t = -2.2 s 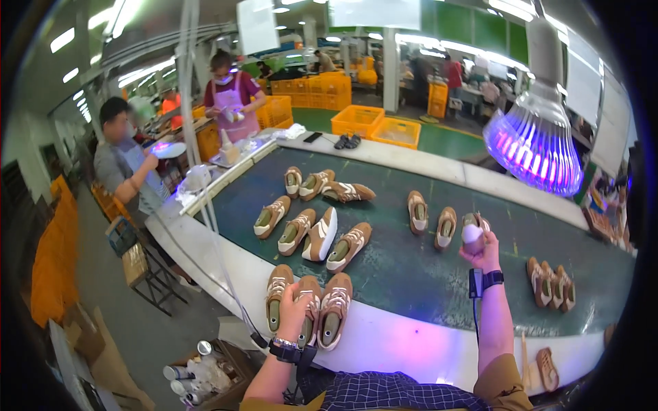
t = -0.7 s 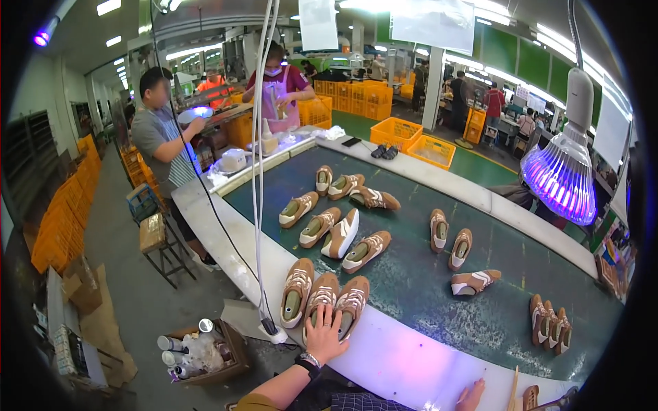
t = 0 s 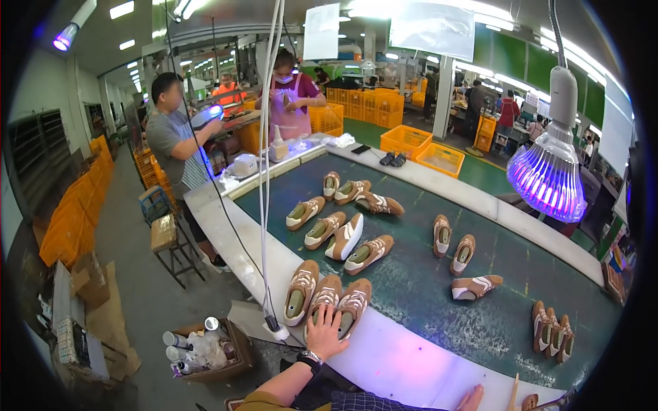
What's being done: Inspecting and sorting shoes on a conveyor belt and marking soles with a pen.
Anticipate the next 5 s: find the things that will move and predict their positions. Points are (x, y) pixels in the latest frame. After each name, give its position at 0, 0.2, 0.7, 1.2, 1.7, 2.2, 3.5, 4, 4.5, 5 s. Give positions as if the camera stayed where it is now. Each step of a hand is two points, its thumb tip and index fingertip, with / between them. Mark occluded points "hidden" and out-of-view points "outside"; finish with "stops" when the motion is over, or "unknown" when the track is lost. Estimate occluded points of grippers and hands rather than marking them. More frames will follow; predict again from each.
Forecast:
right hand: (465, 395)/(476, 387) (465, 396)/(475, 388) (465, 399)/(474, 389) (469, 400)/(479, 389) (468, 401)/(479, 390) (463, 402)/(473, 391) (470, 401)/(481, 390) (468, 398)/(478, 389) (466, 398)/(475, 391) (513, 354)/(521, 348)

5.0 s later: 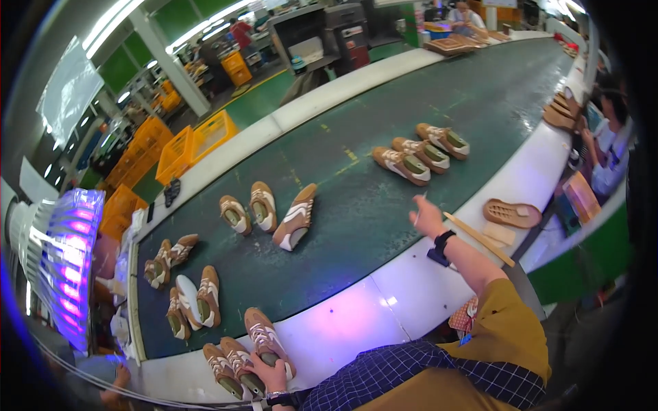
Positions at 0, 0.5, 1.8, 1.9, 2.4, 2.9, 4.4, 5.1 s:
brown sneaker with white stripes: (267, 340) (277, 347) (285, 330) (284, 332) (287, 331) (299, 335) (294, 322) (298, 326)
brown sneaker with white stripes: (401, 165) (398, 162) (378, 299) (377, 303) (373, 305) (361, 312) (325, 320) (326, 325)
left hand: (278, 362)/(255, 353) (290, 366)/(265, 360) (298, 348)/(277, 346) (299, 349)/(275, 345) (302, 350)/(276, 341) (308, 359)/(286, 347) (289, 370)/(279, 328) (291, 367)/(282, 328)
right hand: (414, 213)/(416, 199) (412, 171)/(417, 163) (411, 308)/(417, 282) (405, 313)/(415, 281) (389, 319)/(400, 294) (382, 321)/(387, 299) (385, 335)/(350, 300) (384, 339)/(354, 300)

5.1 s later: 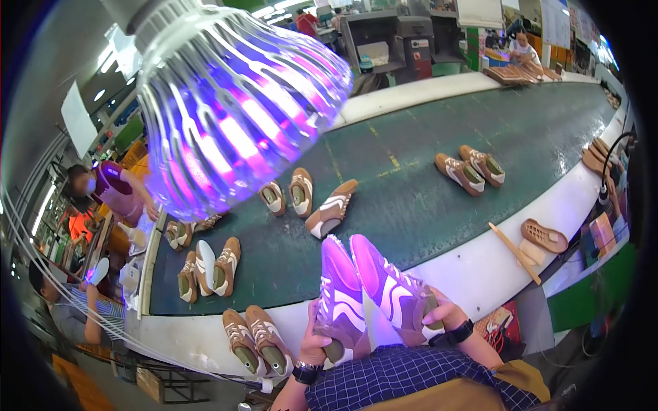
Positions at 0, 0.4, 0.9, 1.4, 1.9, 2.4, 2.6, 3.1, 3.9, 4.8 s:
brown sneaker with white stripes: (340, 301) (337, 300) (338, 300) (340, 300) (341, 302) (343, 303) (343, 303) (342, 303) (338, 326) (338, 326)
brown sneaker with white stripes: (268, 340) (268, 340) (268, 340) (268, 340) (268, 340) (268, 340) (268, 340) (268, 340) (271, 331) (319, 305)
brown sneaker with white stripes: (391, 291) (389, 287) (390, 288) (391, 290) (393, 290) (391, 290) (391, 291) (397, 290) (413, 301) (392, 284)
right hand: (428, 320)/(403, 281) (421, 318)/(404, 281) (426, 318)/(403, 282) (427, 320)/(404, 281) (426, 319)/(409, 284) (425, 318)/(406, 284) (425, 319)/(408, 285) (423, 324)/(408, 291) (429, 320)/(432, 302) (425, 311)/(407, 276)

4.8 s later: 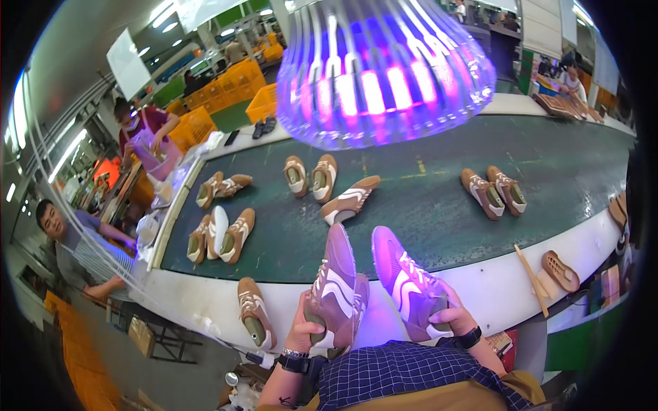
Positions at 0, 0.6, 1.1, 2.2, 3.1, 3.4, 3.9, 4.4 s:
brown sneaker with white stripes: (333, 291) (352, 289) (366, 287) (347, 314) (296, 278) (299, 285) (288, 304) (290, 306)
brown sneaker with white stripes: (409, 285) (413, 284) (420, 286) (394, 302) stops
brown sneaker with white stripes: (481, 193) (481, 193) (481, 193) (503, 194) (411, 230) (359, 273) (339, 303) (337, 305)
left hand: (320, 328)/(318, 292) (334, 333)/(331, 294) (344, 328)/(343, 290) (329, 309)/(328, 295) (282, 316)/(284, 288) (283, 326)/(287, 291) (275, 345)/(279, 306) (276, 343)/(283, 304)
right hand: (434, 319)/(425, 280) (440, 321)/(427, 282) (444, 321)/(436, 285) (482, 201)/(487, 190) (425, 248)/(419, 232) (387, 307)/(379, 270) (376, 338)/(368, 298) (374, 339)/(368, 299)

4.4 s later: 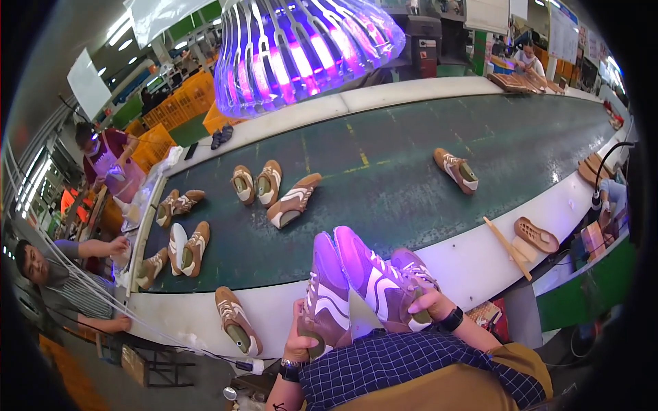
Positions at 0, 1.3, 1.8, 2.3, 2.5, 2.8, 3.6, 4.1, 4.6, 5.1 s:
brown sneaker with white stripes: (328, 295) (291, 306) (313, 289) (332, 292) (331, 297) (318, 307) (306, 286) (315, 281) (319, 282) (312, 279)
brown sneaker with white stripes: (377, 281) (382, 282) (385, 271) (379, 289) (380, 297) (375, 291) (417, 247) (407, 251) stops
left hand: (315, 340)/(310, 300) (285, 336)/(278, 311) (292, 320)/(297, 291) (298, 319)/(323, 299) (291, 307)/(324, 301) (293, 315)/(331, 300) (284, 295)/(291, 277) (302, 289)/(306, 277) (307, 289)/(309, 277) (309, 287)/(309, 276)
right hand: (412, 309)/(393, 276) (408, 305)/(405, 279) (416, 299)/(406, 274) (390, 286)/(373, 287) (387, 293)/(371, 302) (394, 294)/(376, 298) (422, 257)/(412, 242) (408, 258)/(399, 251) stops

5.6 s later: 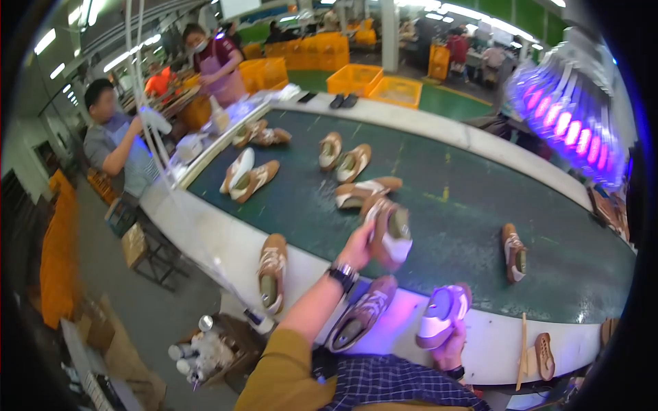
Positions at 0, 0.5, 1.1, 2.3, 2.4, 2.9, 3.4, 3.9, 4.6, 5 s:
brown sneaker with white stripes: (363, 313) (363, 313) (363, 313) (375, 309) (377, 309) (380, 308) (381, 308) (380, 307) (397, 288) (399, 299)
brown sneaker with white stripes: (386, 228) (376, 208) stops
brown sneaker with white stripes: (444, 314) (448, 313) (429, 173) (415, 167) stops
brown sneaker with white stripes: (513, 252) (513, 252) (513, 252) (514, 250) (514, 249) (510, 251) (500, 263) (494, 267) (456, 293) (448, 307)
left hand: (374, 222)/(386, 221) (310, 175)/(301, 186) (347, 264)/(327, 247) (374, 310)/(366, 276) (377, 325)/(370, 291) (373, 333)/(365, 302) (374, 332)/(366, 303) (370, 335)/(362, 303) (366, 323)/(374, 288) (364, 329)/(373, 291)
right hand: (461, 317)/(450, 306) (462, 315)/(444, 307) (438, 178)/(428, 182) (511, 267)/(520, 265) (515, 267)/(525, 266) (511, 271)/(519, 269) (502, 281)/(508, 279) (491, 273)/(499, 268) (464, 319)/(458, 294) (454, 337)/(448, 306)

